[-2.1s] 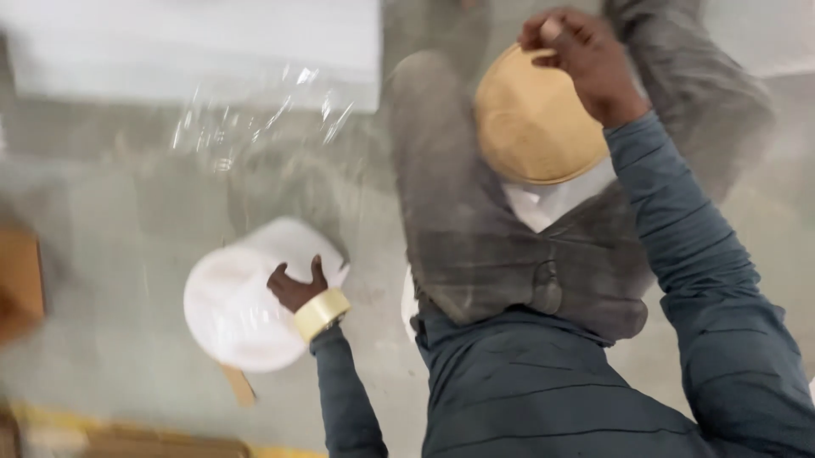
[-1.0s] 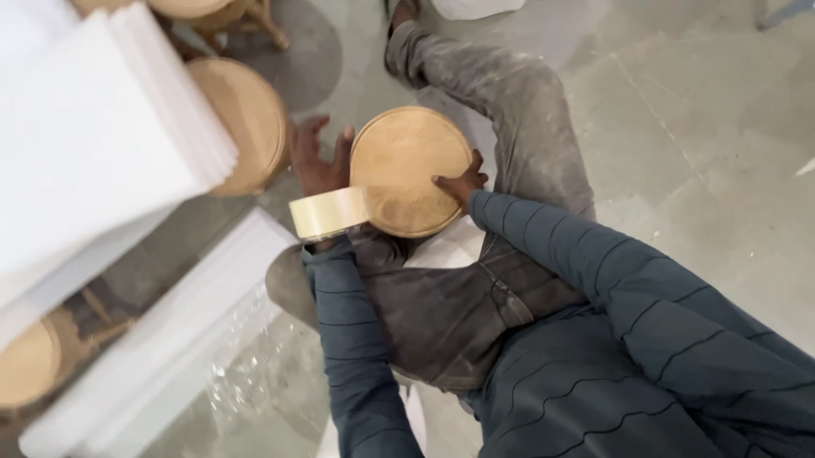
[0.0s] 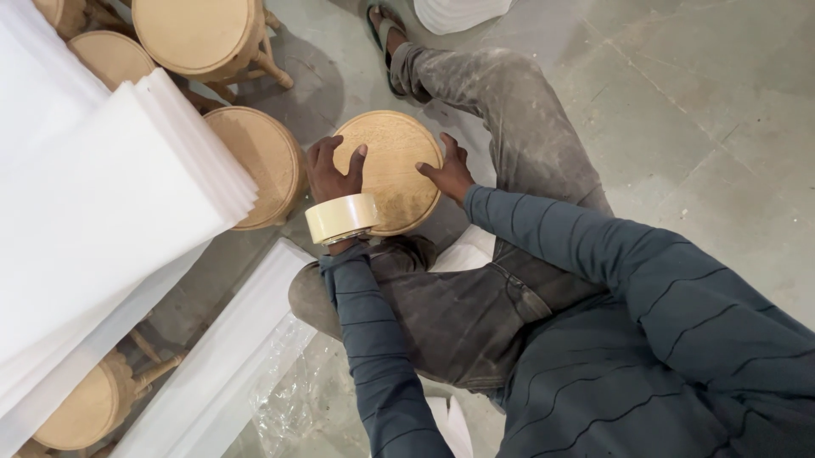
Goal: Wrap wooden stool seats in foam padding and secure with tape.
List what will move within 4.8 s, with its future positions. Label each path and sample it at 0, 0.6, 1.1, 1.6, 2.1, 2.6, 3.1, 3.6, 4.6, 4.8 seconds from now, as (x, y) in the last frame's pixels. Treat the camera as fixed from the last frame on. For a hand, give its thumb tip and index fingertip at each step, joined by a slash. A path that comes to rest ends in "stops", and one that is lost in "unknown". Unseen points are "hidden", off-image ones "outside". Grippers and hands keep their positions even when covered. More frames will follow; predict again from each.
round wooden stool: (382, 172) (397, 164) (393, 151) (390, 142) (389, 137) (388, 138) (382, 149) (363, 159) (376, 163) (376, 163)
roll of clear tape: (341, 218) (338, 217) (343, 209) (346, 206) (346, 205) (346, 206) (312, 212) (237, 242) (256, 315) (331, 314)
long white foam sheet: (102, 210) (102, 210) (102, 210) (102, 210) (102, 210) (102, 210) (102, 210) (10, 243) (76, 180) (260, 126)
left hand: (364, 148)/(340, 140) (359, 148)/(338, 144) (368, 142)/(347, 136) (374, 143)/(354, 135) (374, 145)/(355, 137) (374, 148)/(357, 137) (310, 143)/(292, 138) (251, 204)/(179, 199) (215, 246)/(194, 204) (326, 246)/(337, 202)
right hand: (419, 167)/(448, 133) (424, 144)/(427, 94) (427, 163)/(410, 140) (434, 164)/(415, 143) (431, 162)/(413, 142) (431, 165)/(410, 145) (440, 168)/(419, 152) (434, 172)/(414, 157) (412, 137)/(391, 109) (426, 51)/(400, 32)

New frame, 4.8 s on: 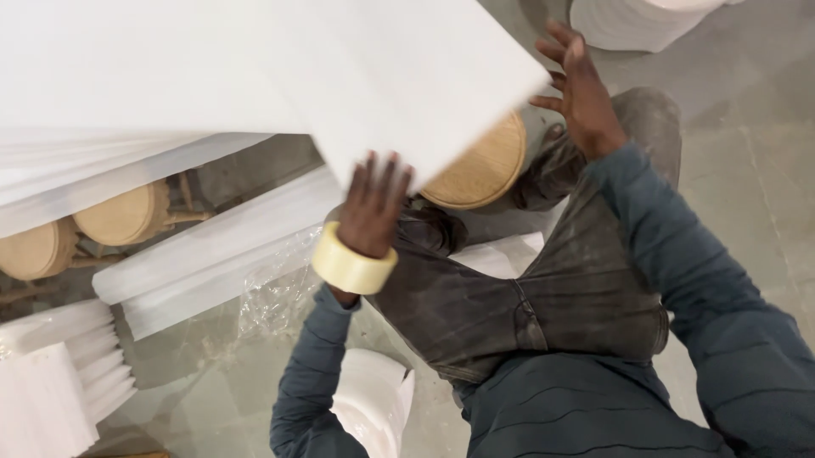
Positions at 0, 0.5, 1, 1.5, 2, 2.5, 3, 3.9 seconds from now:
roll of clear tape: (353, 260) (411, 247) (411, 201) (415, 197) (418, 208) (415, 229) (419, 227) (428, 220)
long white foam sheet: (388, 70) (441, 110) (445, 113) (442, 111) (441, 34) (435, 49) (432, 46) (442, 54)
foam-wrapped stool: (637, 20) (637, 20) (639, 9) outside outside outside outside outside
left hand: (378, 198)/(408, 165) (453, 248)/(463, 209) (451, 208)/(440, 161) (447, 207)/(442, 164) (456, 207)/(449, 167) (455, 226)/(446, 186) (457, 227)/(447, 186) (464, 222)/(452, 183)
right hand: (567, 67)/(551, 34) (509, 144)/(521, 97) (522, 168)/(529, 122) (518, 164)/(529, 122) outside outside outside outside

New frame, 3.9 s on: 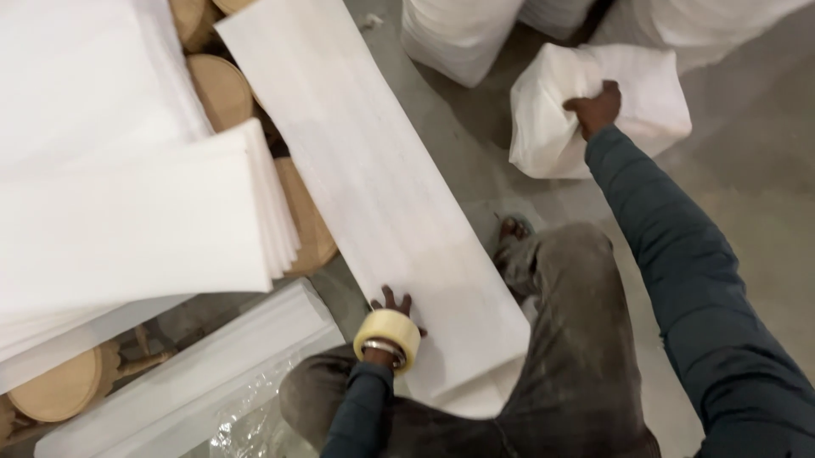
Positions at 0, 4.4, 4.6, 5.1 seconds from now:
roll of clear tape: (387, 338) (328, 309) (326, 307) (322, 314)
long white foam sheet: (376, 191) (413, 219) stops
foam-wrapped stool: (599, 111) (300, 265) (328, 249) (328, 247)
left hand: (423, 336)/(406, 297) (352, 260)/(343, 247) (354, 258)/(343, 251) (365, 266)/(345, 267)

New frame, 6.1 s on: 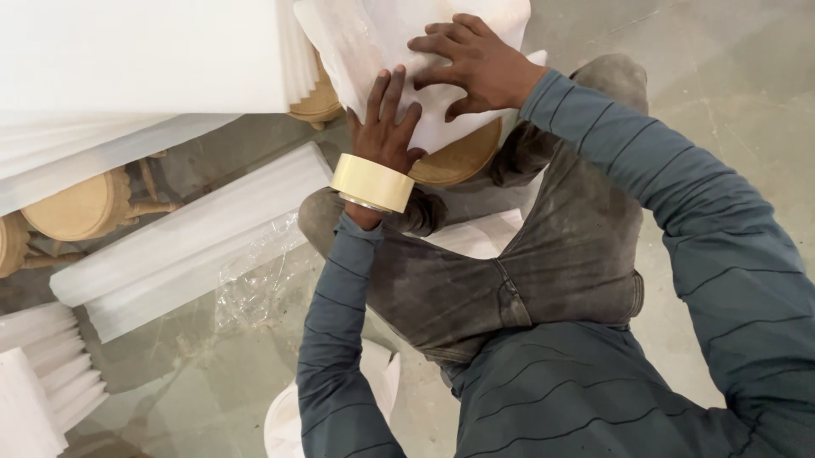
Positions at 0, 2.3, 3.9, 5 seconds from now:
long white foam sheet: (536, 59) (536, 59) (536, 59) (509, 99)
long white foam sheet: (140, 57) outside (420, 24) (433, 55)
foam-wrapped stool: (414, 66) (408, 15) (327, 63) (331, 68)
left hand: (428, 152)/(414, 113) (418, 143)/(391, 60) (422, 118)/(336, 74) (409, 142)/(378, 89)
right hand: (451, 119)/(416, 79) outside (455, 92)/(427, 84) (463, 19)/outside

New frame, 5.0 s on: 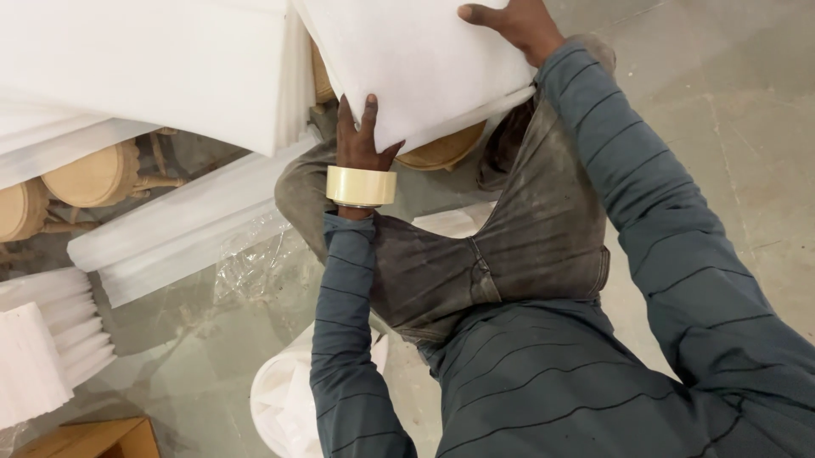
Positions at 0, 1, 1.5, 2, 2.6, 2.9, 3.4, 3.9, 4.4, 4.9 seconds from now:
roll of clear tape: (360, 186) (395, 192) (397, 182) (388, 207) (392, 203) (390, 203) (384, 206) (398, 201) (399, 204) (399, 208)
long white foam sheet: (503, 106) (515, 117) (516, 117) hidden hidden hidden hidden hidden hidden hidden
long white foam sheet: (420, 64) (444, 79) (457, 84) (439, 100) (430, 87) (419, 85) (421, 83) (429, 68) (412, 78) (419, 75)
foam-wrapped stool: (329, 70) (346, 82) (347, 85) hidden hidden hidden hidden hidden hidden hidden
left hand: (405, 144)/(372, 93) (424, 149)/(402, 92) (423, 142)/(405, 82) (420, 162)/(397, 105) (390, 156)/(391, 99) (391, 156)/(386, 98) (379, 151)/(377, 104) (416, 150)/(441, 97) (409, 153)/(435, 97) (431, 155)/(433, 107)
right hand: (462, 22)/outside (490, 34)/(504, 12) unknown

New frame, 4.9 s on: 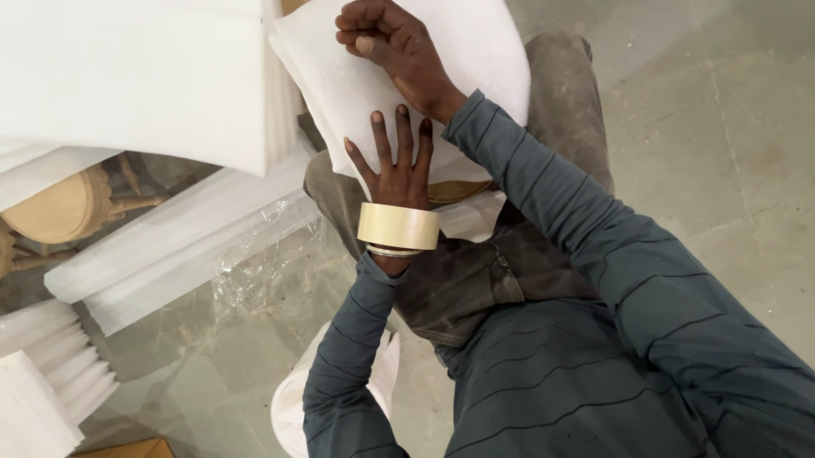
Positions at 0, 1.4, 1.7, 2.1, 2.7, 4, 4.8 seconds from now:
roll of clear tape: (397, 226) (350, 13) (337, 28) (340, 41) (339, 48) (336, 44) (338, 41)
long white foam sheet: (407, 89) (434, 80) stops
left hand: (425, 167)/(424, 118) (344, 65)/(340, 35) (270, 47)/(266, 22) (303, 28)/outside (293, 20)/(291, 15) (283, 20)/(286, 14) (283, 33)/(280, 3)
right hand: (362, 42)/(349, 21) (364, 79)/(374, 17) (354, 90)/(366, 27) (350, 95)/(363, 46) (347, 94)/(358, 51) stops

